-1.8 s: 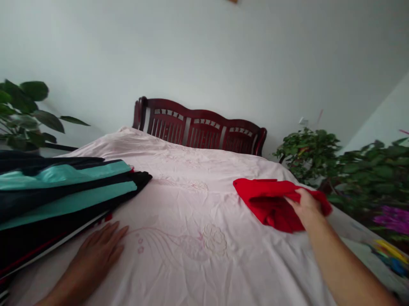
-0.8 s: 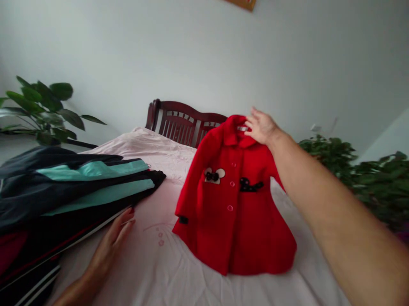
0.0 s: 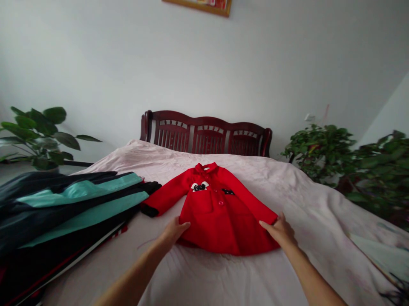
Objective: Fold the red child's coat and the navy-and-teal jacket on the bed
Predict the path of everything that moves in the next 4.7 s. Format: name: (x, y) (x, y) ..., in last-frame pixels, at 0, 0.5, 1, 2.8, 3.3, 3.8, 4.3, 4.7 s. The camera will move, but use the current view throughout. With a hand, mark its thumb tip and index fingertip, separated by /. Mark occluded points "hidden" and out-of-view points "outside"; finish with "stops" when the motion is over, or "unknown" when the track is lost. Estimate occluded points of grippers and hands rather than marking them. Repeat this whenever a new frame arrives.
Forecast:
red child's coat: (217, 211) (221, 221) (221, 231) (220, 240) (221, 241) (220, 240) (222, 239) (223, 241)
left hand: (193, 224)/(190, 223) (174, 218)/(174, 212) (179, 244)/(181, 223) (155, 238)/(153, 235) (138, 258)/(150, 232) (142, 262)/(150, 233) (130, 267)/(149, 253) (179, 247)/(191, 239)
right hand: (261, 219)/(276, 210) (291, 207)/(288, 211) (309, 201)/(307, 199) (287, 249)/(282, 256) (307, 265)/(286, 246) (317, 304)/(293, 261) (326, 295)/(306, 276) (272, 236)/(265, 221)

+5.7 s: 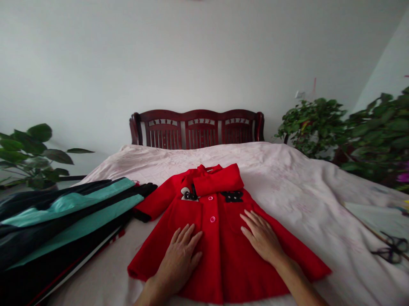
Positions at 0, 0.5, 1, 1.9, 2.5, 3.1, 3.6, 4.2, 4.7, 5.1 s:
red child's coat: (219, 228) (219, 227) (219, 227) (219, 227) (219, 227) (219, 227) (219, 227) (219, 227) (213, 218) (213, 216)
left hand: (199, 252)/(203, 233) (198, 252)/(204, 232) (199, 251)/(204, 232) (198, 252)/(204, 233) (198, 251)/(204, 232) (198, 251)/(203, 233) (198, 252)/(203, 233) (168, 210)/(172, 207) unknown

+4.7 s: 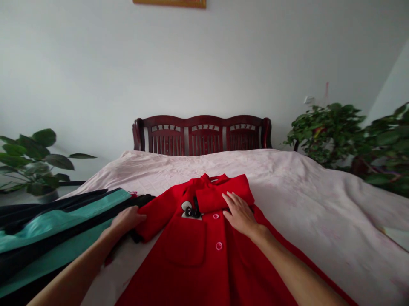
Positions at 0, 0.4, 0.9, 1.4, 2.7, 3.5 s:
right hand: (227, 210)/(223, 194) (223, 210)/(222, 200) (237, 185)/(234, 175) (238, 184)/(236, 183) (208, 203)/(205, 196) (208, 181)/(210, 178)

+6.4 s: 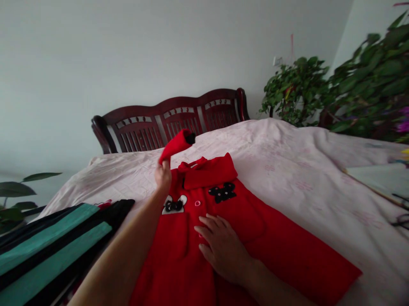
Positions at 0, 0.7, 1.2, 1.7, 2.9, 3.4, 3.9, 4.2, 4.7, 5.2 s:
red child's coat: (214, 229) (206, 235) (208, 246) (208, 252) (208, 236) (202, 246) (191, 263) (208, 232) (209, 230) (177, 178)
left hand: (181, 166)/(179, 162) (127, 256)/(130, 247) outside/(110, 284) outside/(110, 300) (172, 288)/(187, 263) unknown
right hand: (200, 244)/(194, 228) (201, 243)/(194, 228) (294, 231)/(293, 218) (317, 246)/(313, 225) (266, 255)/(243, 251) unknown

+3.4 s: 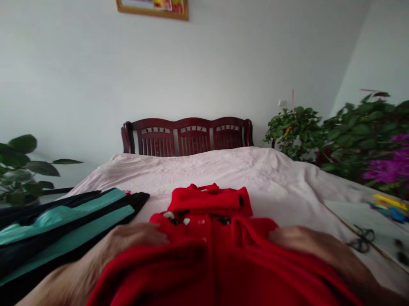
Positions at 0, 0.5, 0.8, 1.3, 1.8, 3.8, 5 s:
red child's coat: (207, 226) (203, 226) (208, 227) (209, 226) (197, 178) (196, 228) (198, 227)

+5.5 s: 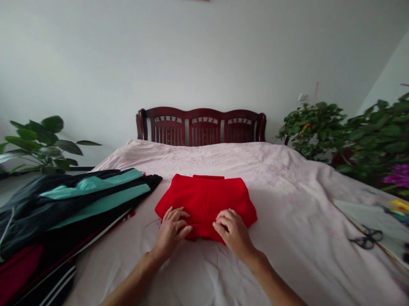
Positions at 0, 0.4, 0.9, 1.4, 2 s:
left hand: (192, 225)/(190, 230) (190, 225)/(187, 226) (185, 220)/(185, 213) (172, 214)/(152, 208) (175, 207)/(176, 210)
right hand: (214, 222)/(215, 226) (220, 221)/(222, 219) (228, 219)/(223, 217) (234, 219)/(235, 212) (239, 214)/(226, 218)

